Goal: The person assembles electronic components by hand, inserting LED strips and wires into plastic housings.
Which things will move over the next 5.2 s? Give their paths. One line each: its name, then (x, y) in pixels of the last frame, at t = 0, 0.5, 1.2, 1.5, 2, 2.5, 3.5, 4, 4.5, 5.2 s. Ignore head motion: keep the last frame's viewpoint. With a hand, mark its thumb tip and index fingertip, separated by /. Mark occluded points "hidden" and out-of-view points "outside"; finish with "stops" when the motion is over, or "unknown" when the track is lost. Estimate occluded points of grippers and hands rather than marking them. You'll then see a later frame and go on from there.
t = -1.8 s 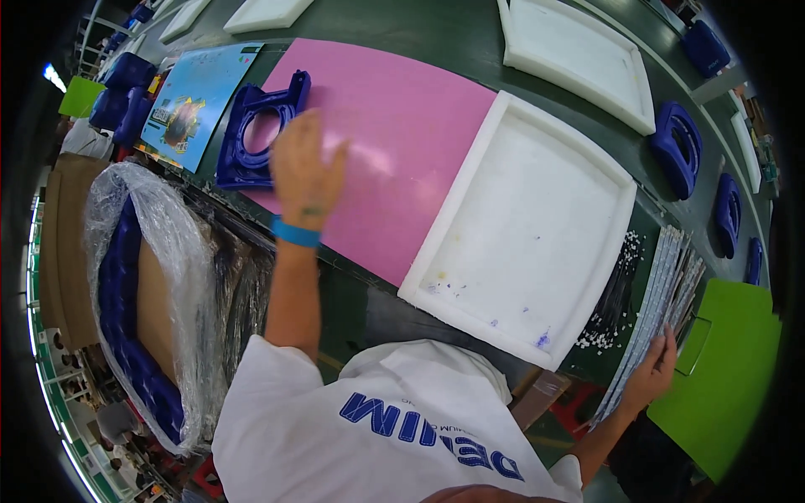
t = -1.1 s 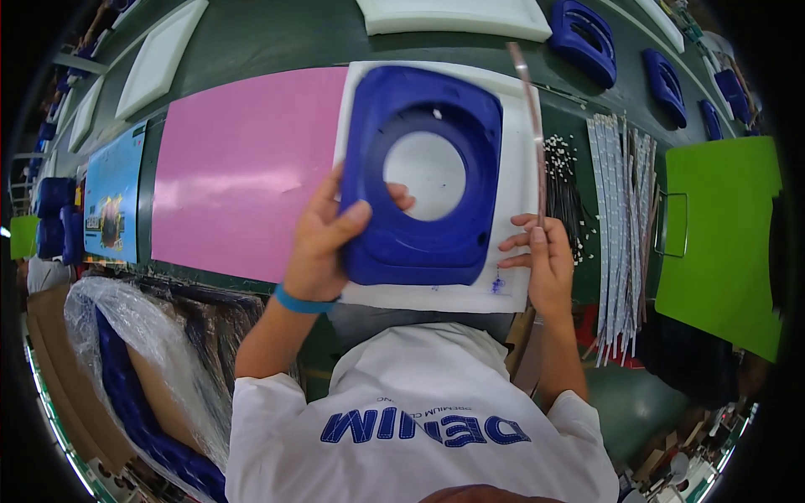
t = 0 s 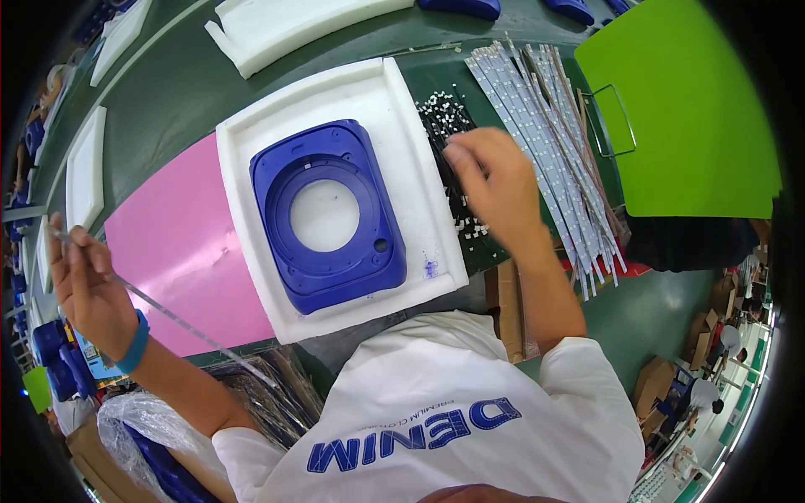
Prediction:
white LED strip: (189, 327) (274, 249) (281, 252) (284, 250) (292, 233) (296, 231) (281, 264) (242, 279) (234, 334) (234, 335)
black wire with white connectors: (450, 145) (493, 107) (332, 237) (328, 245) (319, 228) (325, 226) (332, 232) (323, 226) (332, 210) (330, 209)
left hand: (74, 253)/(64, 216) (282, 238)/(294, 214) (306, 241)/(317, 228) (310, 242)/(319, 229) (302, 232)/(314, 207) (306, 232)/(314, 208) (303, 241)/(312, 213) (266, 248)/(264, 223) (310, 254)/(313, 231) (308, 251)/(310, 231)
right hand: (453, 155)/(456, 150) (496, 127)/(500, 128) (338, 252)/(338, 242) (327, 251)/(328, 244) (323, 234)/(320, 232) (327, 228)/(326, 229) (317, 229)/(319, 230) (339, 175)/(332, 171) (330, 161)/(320, 155) (333, 167)/(322, 163)

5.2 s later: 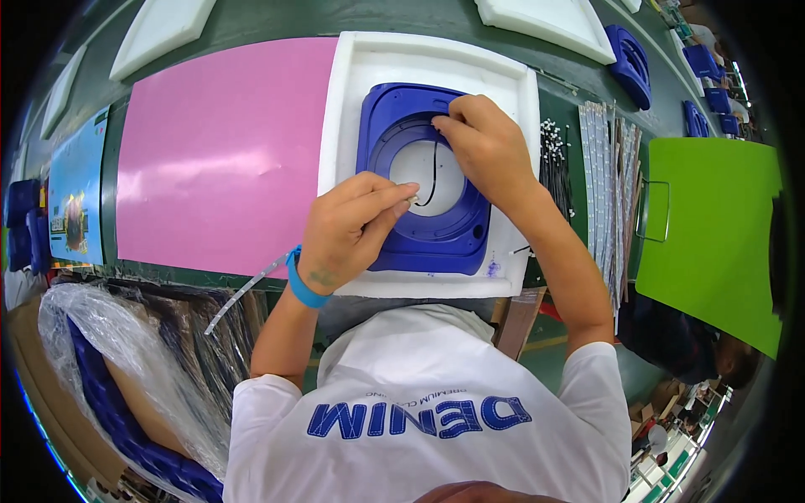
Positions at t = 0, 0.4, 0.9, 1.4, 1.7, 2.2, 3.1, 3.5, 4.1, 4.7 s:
white LED strip: (270, 268) (273, 269) (276, 278) (294, 292) (304, 300) (300, 273) (428, 275) (456, 236) (449, 221) (451, 221)
black wire with white connectors: (434, 174) (431, 176) (420, 149) (468, 78) (484, 78) stops
left hand: (398, 206)/(417, 188) (403, 204)/(417, 187) (389, 171)/(396, 157) (405, 135)/(414, 122) (406, 129)/(408, 121) (405, 123)/(395, 125) (400, 99)/(436, 70) (411, 114)/(433, 76) (411, 121)/(423, 104) (412, 120)/(424, 112)
right hand: (449, 136)/(443, 127) (444, 139)/(439, 127) (392, 67)/(413, 95) (498, 53)/(486, 51) (417, 229)/(415, 211) (325, 305)/(296, 285) (416, 288)/(409, 263) (520, 217)/(528, 189) (530, 185)/(521, 163) (510, 181)/(504, 159)

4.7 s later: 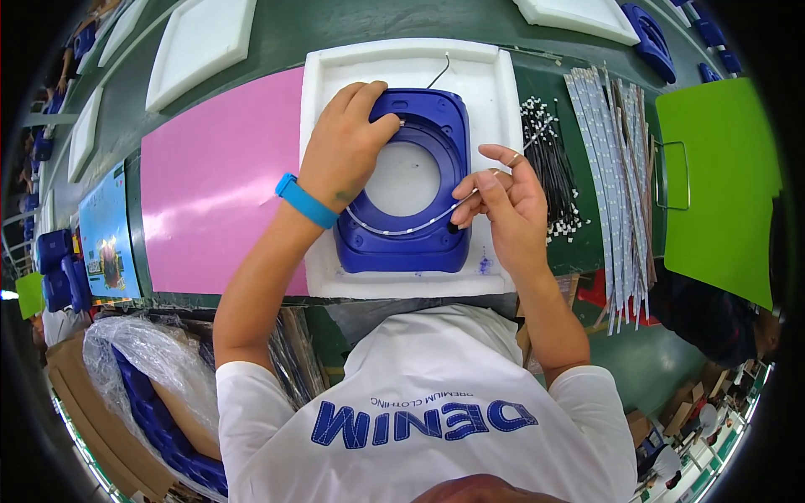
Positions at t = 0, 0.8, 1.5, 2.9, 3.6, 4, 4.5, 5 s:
blue plastic housing: (402, 180) (400, 183) (400, 183) (400, 183) (404, 178) (451, 147) (518, 108) (494, 134)
white LED strip: (425, 225) (421, 235) (407, 238) (405, 239) (393, 232) stops
clear plastic wrap: (176, 365) (176, 365) (176, 365) (176, 365) (176, 365) (176, 365) (199, 396) (210, 382)
left hand: (381, 133)/(390, 123) (388, 233)/(369, 226) (408, 136)/(418, 119) (399, 129)/(405, 57) (359, 261)/(349, 245) (213, 399)/(199, 400) (219, 390)/(207, 389) (222, 389)/(208, 387)
right hand: (484, 174)/(480, 151) (452, 176)/(450, 140) (460, 182)/(455, 156) (449, 187)/(455, 170) (417, 113)/(418, 82) (451, 84)/(456, 51) (496, 51)/(502, 23) (478, 71)/(488, 42)

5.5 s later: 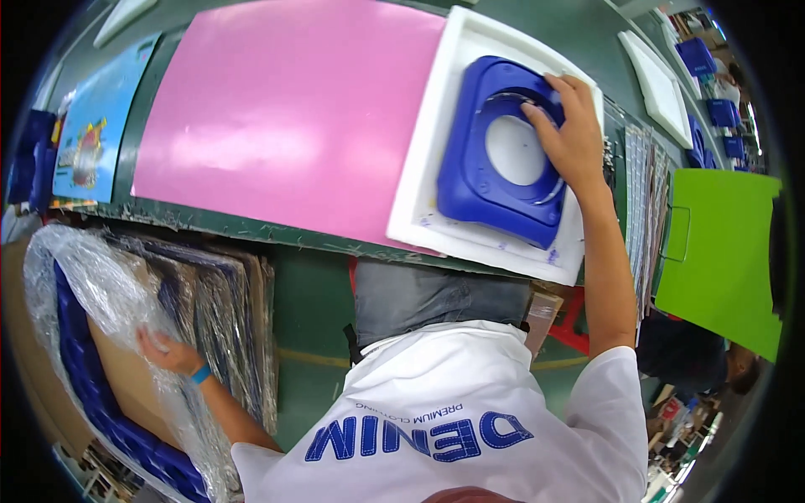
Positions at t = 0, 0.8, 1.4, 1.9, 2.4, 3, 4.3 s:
blue plastic housing: (509, 151) (533, 146) (566, 11) (574, 13) (574, 13) (574, 13) hidden
clear plastic wrap: (145, 321) (184, 399) stops
blue plastic housing: hidden hidden (62, 283) (62, 283) (62, 283) (62, 283) (51, 268)
left hand: (154, 334)/(142, 326) (467, 174)/(465, 142) (392, 127)/(380, 127) (314, 211)/(302, 198) (338, 210)/(319, 188) (226, 412)/(232, 406) (196, 429)/(208, 427)
right hand: (532, 107)/(550, 77) (502, 252)/(514, 204) (577, 41)/(580, 22) (241, 141)/(228, 133) (249, 134)/(235, 125) (210, 163)/(196, 164) (59, 299)/(56, 283)

